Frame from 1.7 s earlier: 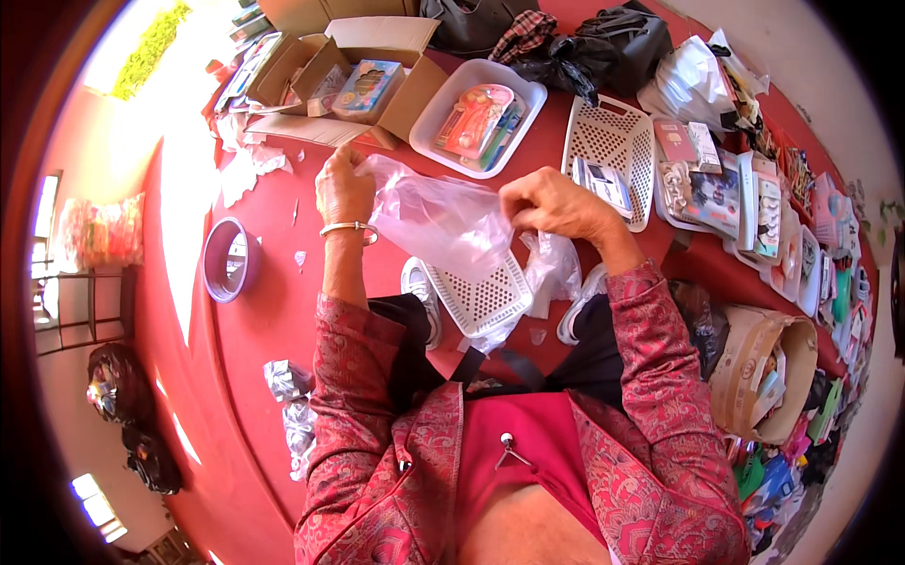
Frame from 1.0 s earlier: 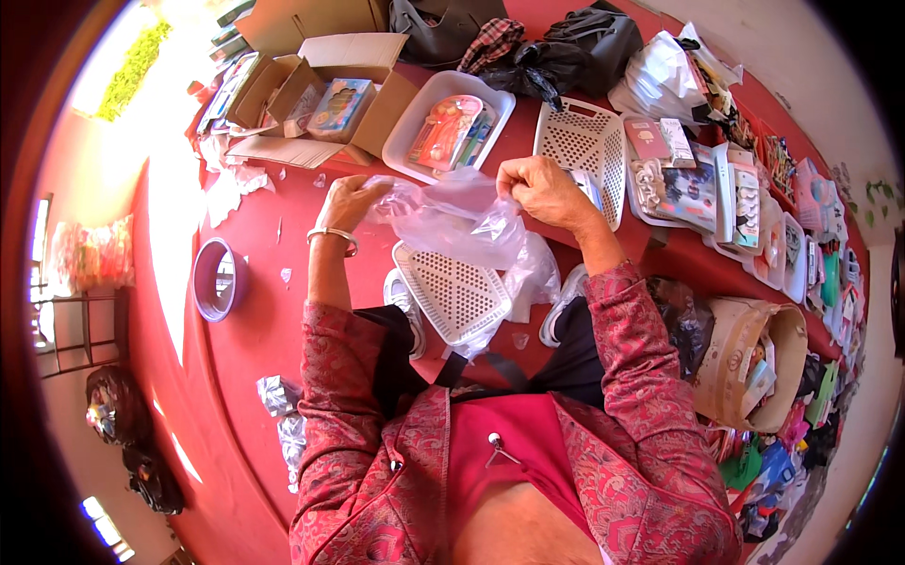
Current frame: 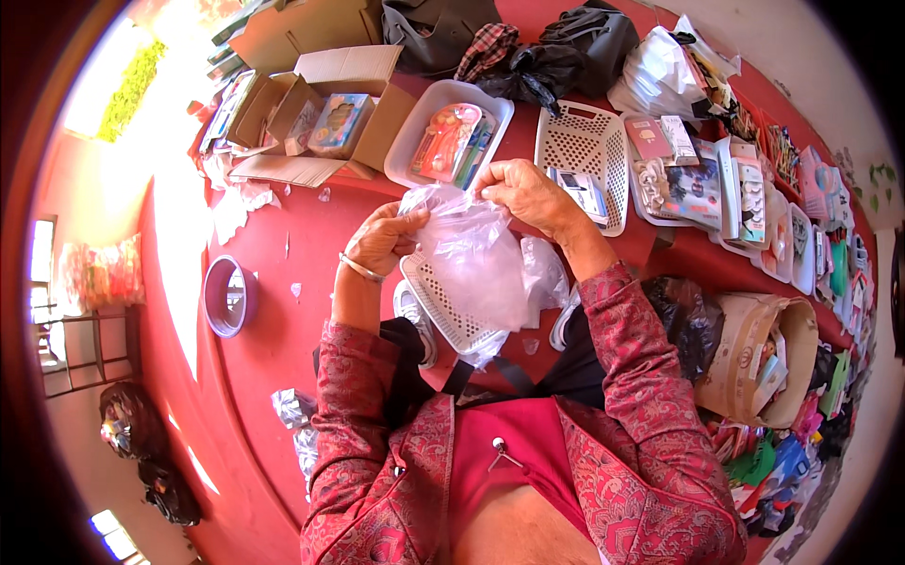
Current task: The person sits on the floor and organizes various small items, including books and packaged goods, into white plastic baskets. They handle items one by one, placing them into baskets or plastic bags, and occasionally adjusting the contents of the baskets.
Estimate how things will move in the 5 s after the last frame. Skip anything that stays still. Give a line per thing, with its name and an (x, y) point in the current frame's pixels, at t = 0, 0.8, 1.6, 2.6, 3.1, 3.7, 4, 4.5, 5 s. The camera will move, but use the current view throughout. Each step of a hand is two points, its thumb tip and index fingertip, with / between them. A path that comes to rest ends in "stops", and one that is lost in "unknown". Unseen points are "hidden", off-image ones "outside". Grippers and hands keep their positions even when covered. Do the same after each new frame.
translucent plastic bag: (471, 254) (487, 259) (481, 267) (474, 275) (464, 238) (455, 222) (460, 222) (462, 221) (453, 227)
left hand: (430, 214)/(430, 217) (455, 226)/(453, 225) (435, 201)/(419, 205) (442, 216)/(432, 216) (390, 186)/(407, 198) (401, 215)/(405, 229) (404, 205)/(413, 236) (393, 210)/(419, 216) (386, 203)/(410, 209)
right hand: (485, 194)/(478, 198) (464, 203)/(473, 219) (444, 238)/(446, 238) (453, 228)/(452, 214) (528, 222)/(519, 225) (544, 218)/(528, 214) (523, 214)/(511, 183) (520, 167)/(519, 179) (536, 198)/(532, 196)

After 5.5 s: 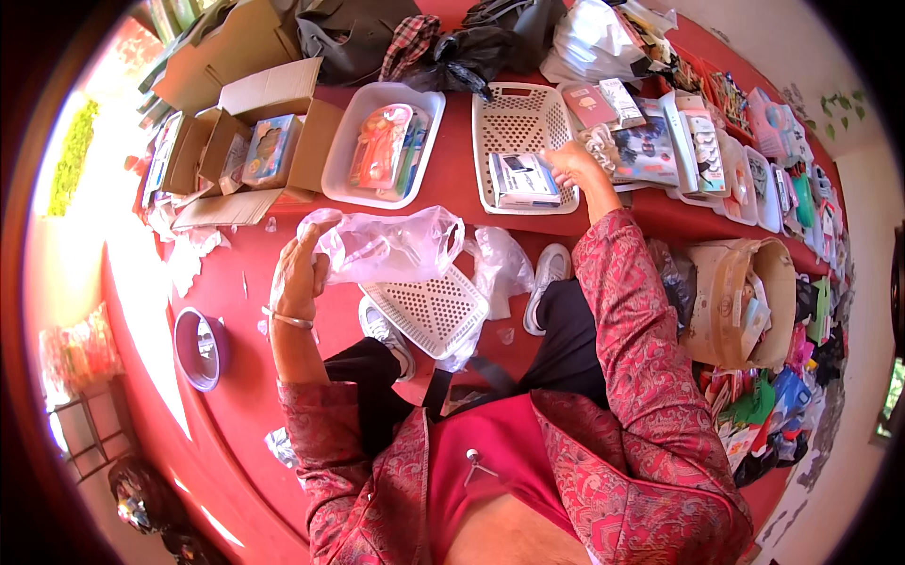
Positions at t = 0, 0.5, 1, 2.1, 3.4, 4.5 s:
translucent plastic bag: (389, 242) (378, 243) (393, 240) (366, 265) (398, 262) (422, 251)
flat white and blue product boxes: (523, 178) (529, 182) (533, 158) (368, 242) (403, 264) (433, 259)
right hand: (541, 154)/(552, 167) (533, 172)/(544, 174) (550, 146)/(542, 150) (396, 255)/(404, 225) (441, 250)/(437, 237) (465, 199)/(461, 194)

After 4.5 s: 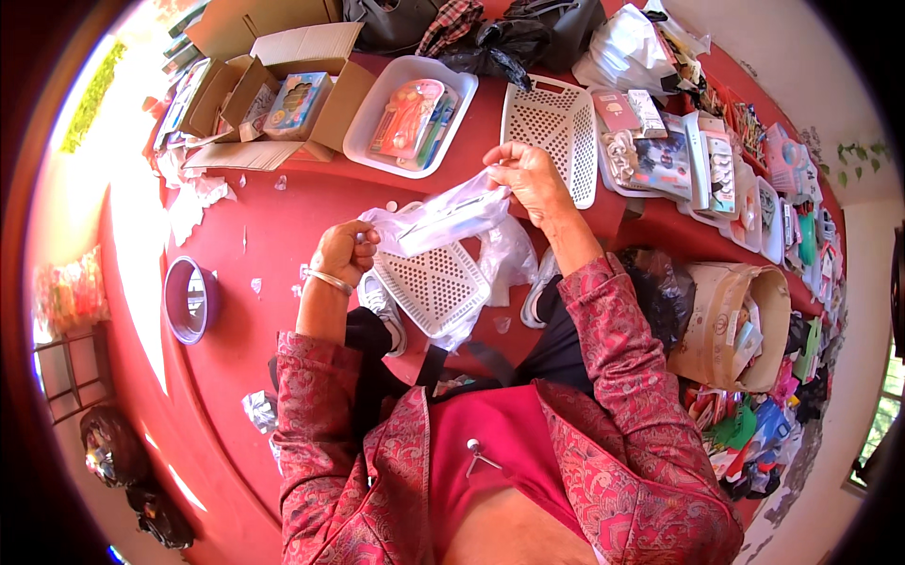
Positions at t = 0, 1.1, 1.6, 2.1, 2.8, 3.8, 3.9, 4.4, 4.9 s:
translucent plastic bag: (438, 219) (415, 236) (440, 223) (374, 191) (351, 187) (352, 224) (358, 217) (449, 161) (554, 127)
flat white and blue product boxes: (450, 226) (419, 249) (439, 237) (376, 210) (353, 204) (360, 227) (365, 221) (462, 168) (546, 156)
left hand: (366, 221)/(365, 229) (326, 226)/(329, 203) (349, 209)/(357, 184) (334, 210)/(344, 196) (310, 215)/(332, 202) (302, 209)/(335, 185) (306, 205)/(336, 182) (362, 191)/(368, 161) (404, 195)/(414, 180)
right hand: (488, 173)/(485, 168) (436, 216)/(428, 208) (463, 195)/(453, 187) (422, 175)/(419, 172) (392, 121)/(391, 131) (400, 245)/(388, 215) (408, 238)/(404, 218) (481, 189)/(492, 178) (547, 145)/(559, 147)

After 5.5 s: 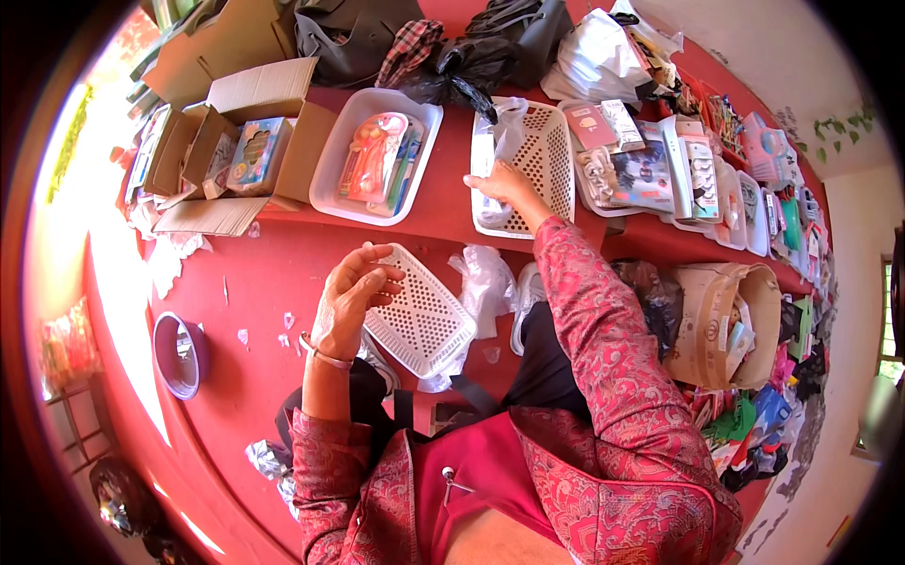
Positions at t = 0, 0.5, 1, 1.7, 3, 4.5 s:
small yellow and white box: hidden hidden hidden hidden (201, 186) (409, 213)
left hand: (382, 269)/(390, 249) (401, 269)/(411, 255) (406, 286)/(415, 272) (323, 250)/(325, 282) (189, 210)/(188, 211) (418, 260)/(427, 245)
right hand: (471, 177)/(494, 175) (500, 173)/(504, 179) (512, 168)/(513, 175) (441, 358)/(442, 355) (471, 351)/(456, 327) (416, 246)/(428, 236)

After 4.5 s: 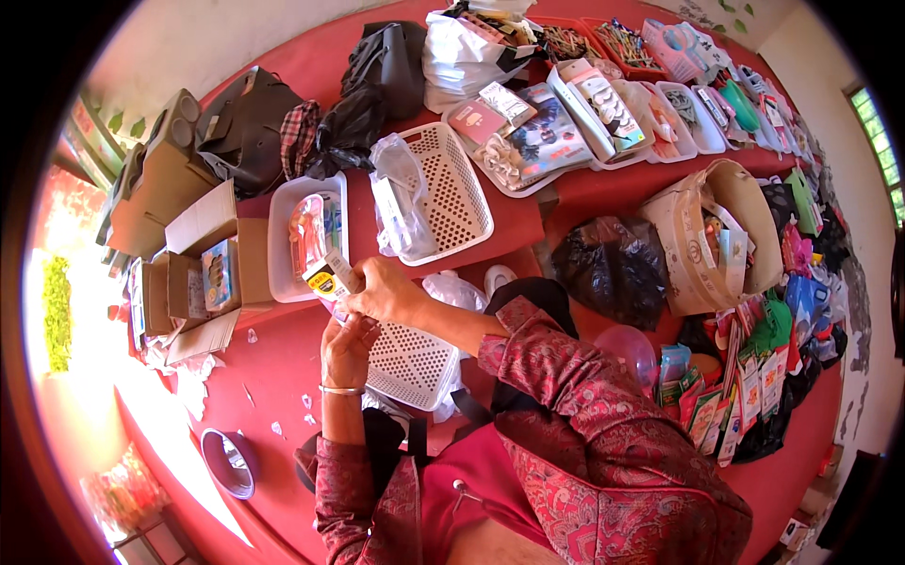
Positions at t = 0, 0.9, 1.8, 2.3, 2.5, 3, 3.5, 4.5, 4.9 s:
small yellow and white box: (330, 280) (300, 261) (289, 268) stops
tall white carton with leaf print: (508, 106) (508, 106) (508, 106) (508, 106) (503, 103) (555, 119) (323, 307) (265, 332) (287, 336)
left hand: (350, 314)/(358, 298) (440, 385)/(432, 376) (437, 383)/(429, 369) (437, 381)/(428, 368) (432, 377)/(428, 368) (430, 355)/(426, 337) (319, 309)/(350, 297) (242, 345)/(266, 312) (265, 341)/(309, 302)
right hand: (344, 303)/(357, 291) (301, 270)/(308, 274) (439, 215)/(442, 223) (515, 120)/(530, 105) (517, 122)/(525, 107) (578, 135)/(564, 137) (340, 334)/(342, 316) (530, 135)/(530, 133) (510, 162)/(504, 140)

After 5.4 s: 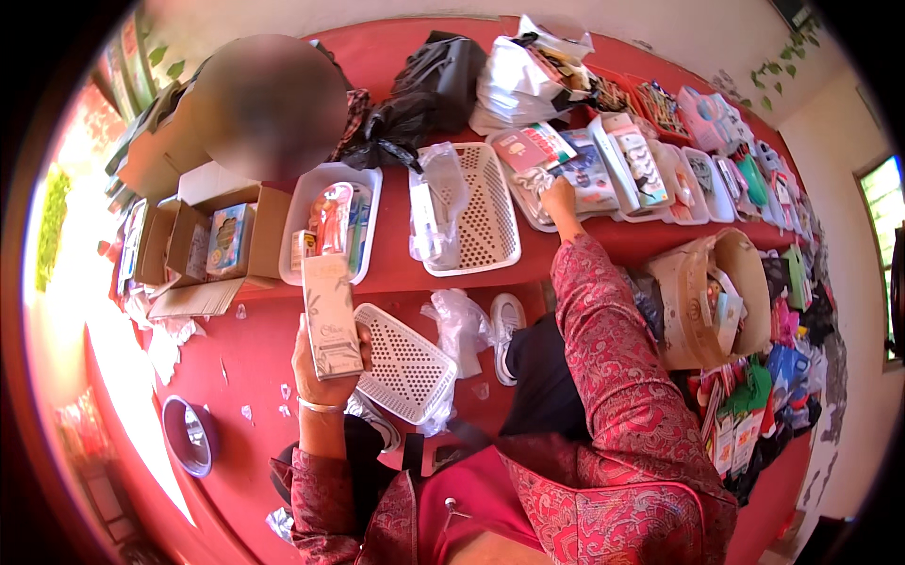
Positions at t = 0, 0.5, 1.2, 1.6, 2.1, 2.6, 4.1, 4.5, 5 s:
tall white carton with leaf print: (331, 315) (341, 292) (344, 321) (368, 309) (337, 299) (379, 333) (313, 320) (312, 314) (429, 219)
crumpled whitish wiping cloth: (539, 191) (347, 325) (399, 220) (406, 307) (358, 329) (354, 278) (375, 281) (386, 317) (482, 245)
left hand: (302, 314)/(345, 300) (348, 302)/(356, 279) (318, 325)/(365, 311) (341, 314)/(373, 298) (333, 307)/(357, 294) (349, 322)/(394, 316) (282, 319)/(295, 297) (273, 306)/(295, 284) (361, 289)/(359, 271)
right hand: (545, 187)/(549, 185) (367, 313)/(371, 293) (414, 208)/(409, 216) (375, 258)/(364, 270) (352, 301)/(359, 296) (359, 264)/(360, 258) (374, 264)/(383, 272) (367, 279)/(377, 295) (440, 212)/(438, 227)

